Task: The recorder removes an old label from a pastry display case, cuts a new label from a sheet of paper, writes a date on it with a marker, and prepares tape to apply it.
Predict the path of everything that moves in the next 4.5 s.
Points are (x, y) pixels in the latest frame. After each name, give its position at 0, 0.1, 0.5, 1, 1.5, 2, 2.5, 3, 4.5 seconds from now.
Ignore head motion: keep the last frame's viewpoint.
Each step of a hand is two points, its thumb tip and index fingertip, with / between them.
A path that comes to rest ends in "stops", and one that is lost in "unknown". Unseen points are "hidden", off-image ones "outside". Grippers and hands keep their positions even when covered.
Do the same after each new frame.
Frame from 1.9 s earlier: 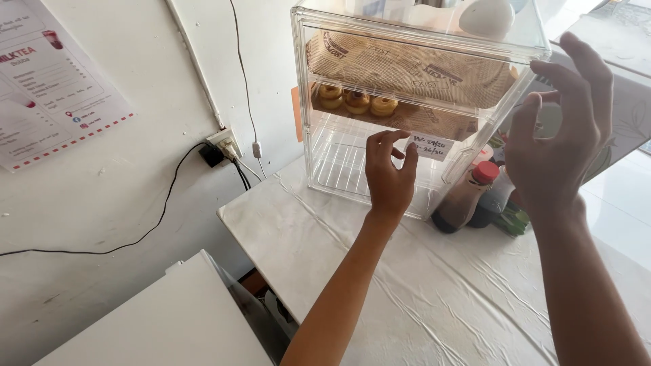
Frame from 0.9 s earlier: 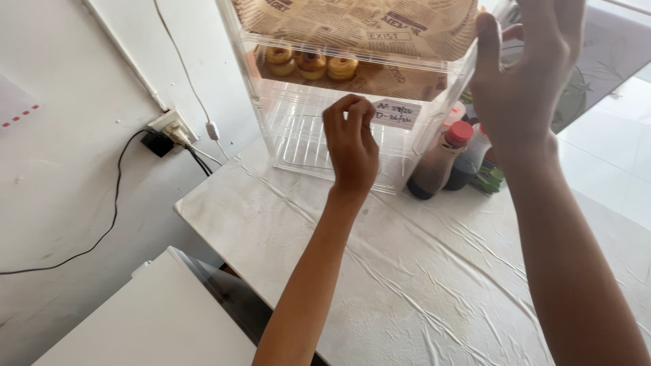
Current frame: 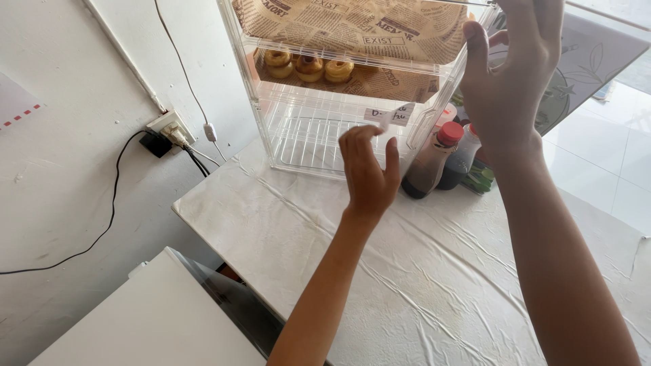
left hand: (389, 139)/(383, 131) (397, 132)/(376, 117) (400, 120)/(395, 98) (395, 114)/(392, 110) (386, 119)/(387, 102) (377, 114)/(379, 96) (388, 118)/(387, 104) (376, 122)/(381, 102) (387, 106)/(349, 105)
right hand: (474, 30)/outside (475, 30)/outside (475, 28)/outside (474, 24)/outside (475, 23)/outside (473, 26)/(490, 2) (474, 29)/outside (476, 28)/outside (475, 33)/outside

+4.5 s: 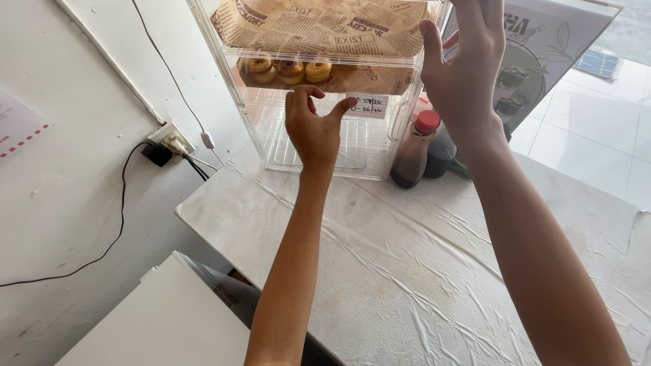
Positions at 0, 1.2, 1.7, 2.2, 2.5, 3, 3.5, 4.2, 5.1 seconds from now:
left hand: (358, 97)/(323, 99) (355, 124)/(340, 105) (351, 117)/(340, 105) (351, 121)/(336, 106) (345, 118)/(328, 107) (359, 119)/(342, 104) (354, 116)/(343, 104) (350, 110)/(344, 100) (358, 114)/(359, 107)
right hand: (424, 20)/outside (428, 29)/outside (428, 28)/outside (425, 54)/(440, 6) (405, 113)/(425, 93) (400, 106)/(427, 85) (401, 100)/(424, 94) stops

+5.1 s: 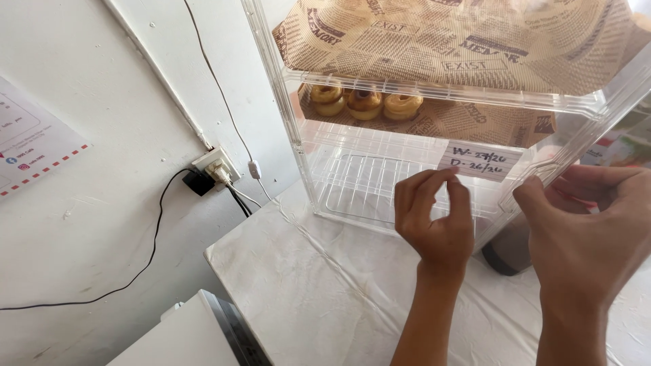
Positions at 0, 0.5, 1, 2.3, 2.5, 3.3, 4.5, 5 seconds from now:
left hand: (452, 178)/(456, 170) (436, 163)/(430, 153) (444, 185)/(446, 174) (436, 171)/(436, 163) (438, 170)/(432, 161) (425, 177)/(428, 158) (462, 178)/(445, 162) (459, 181)/(434, 161)
right hand: (524, 172)/(578, 171) (523, 174)/(573, 179) (523, 175)/(574, 179) (523, 181)/(570, 177) (526, 185)/(572, 182) (523, 181)/(569, 183) (522, 180)/(569, 180) (521, 180)/(565, 179)

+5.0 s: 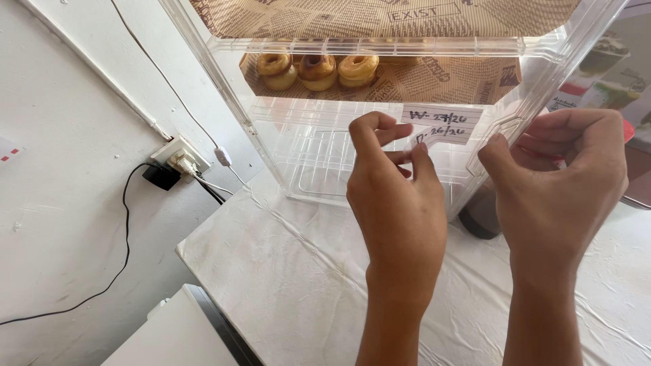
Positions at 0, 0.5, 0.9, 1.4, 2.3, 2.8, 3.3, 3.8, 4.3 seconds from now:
white paper label marked D-26/26: (439, 135) (450, 142) (466, 143) (479, 148) (460, 157) (478, 158) (472, 162) (453, 195) (352, 341)
left hand: (423, 146)/(392, 126) (454, 164)/(428, 133) (473, 166)/(456, 133) (495, 163)/(477, 140) (475, 153)/(456, 118) (492, 160)/(467, 134) (487, 158)/(468, 138) (460, 195)/(451, 164) (366, 349)/(336, 310)
right hand: (492, 136)/(541, 130) (498, 137)/(546, 128) (500, 132)/(551, 124) (503, 136)/(546, 124) (505, 136)/(549, 122) (508, 136)/(552, 122) (508, 139)/(552, 125) (511, 136)/(554, 125) outside

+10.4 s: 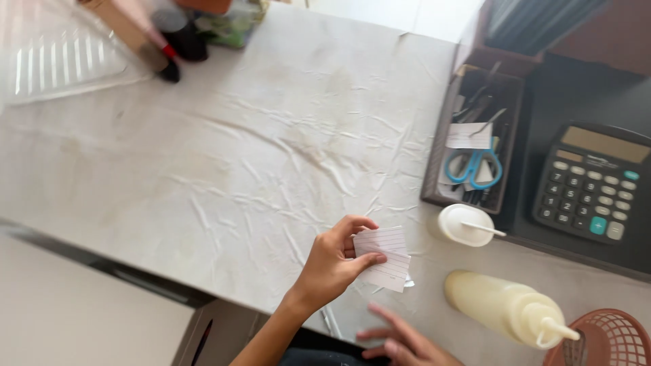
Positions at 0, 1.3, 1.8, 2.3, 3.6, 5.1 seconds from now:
small sheet of lined paper: (382, 258) (303, 291) (290, 287) (289, 276) (294, 282) (289, 289)
left hand: (381, 255)/(375, 228) (289, 288)/(291, 273) (275, 287)/(286, 273) (282, 289)/(280, 270) (287, 283)/(285, 274) (274, 281)/(269, 259)
right hand: (381, 343)/(358, 314) (314, 288)/(322, 263) (304, 287)/(304, 260) (309, 283)/(310, 266) (308, 290)/(304, 276) (304, 280)/(305, 276)

